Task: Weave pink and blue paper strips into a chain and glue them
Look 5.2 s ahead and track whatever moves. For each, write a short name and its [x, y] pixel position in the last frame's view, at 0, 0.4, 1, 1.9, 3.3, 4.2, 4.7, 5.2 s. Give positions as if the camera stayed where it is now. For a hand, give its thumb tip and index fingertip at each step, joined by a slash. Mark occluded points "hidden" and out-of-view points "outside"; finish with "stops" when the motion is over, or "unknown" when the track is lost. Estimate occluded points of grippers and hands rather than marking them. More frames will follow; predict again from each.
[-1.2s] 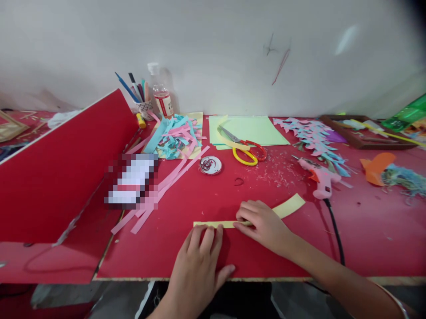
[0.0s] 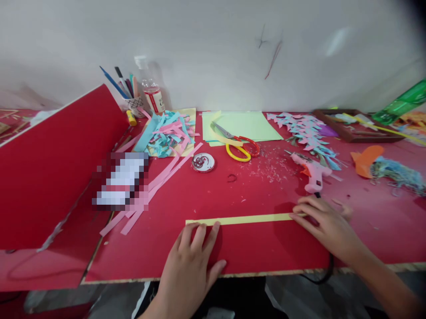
yellow paper strip: [245, 219] [247, 218] [249, 218] [227, 211] [221, 179] [214, 187] [217, 191] [224, 156]
left hand: [220, 256]/[217, 223] [219, 255]/[217, 223] [218, 255]/[218, 224] [212, 214]/[211, 214] [196, 178]/[193, 190] [199, 186]/[192, 200] [209, 188]/[206, 192] [167, 161]/[168, 167]
right hand: [293, 214]/[294, 215] [303, 213]/[306, 216] [312, 208]/[310, 209] [222, 216]/[218, 205] [246, 177]/[250, 183] [220, 186]/[217, 188] [217, 189]/[222, 197] [251, 162]/[254, 171]

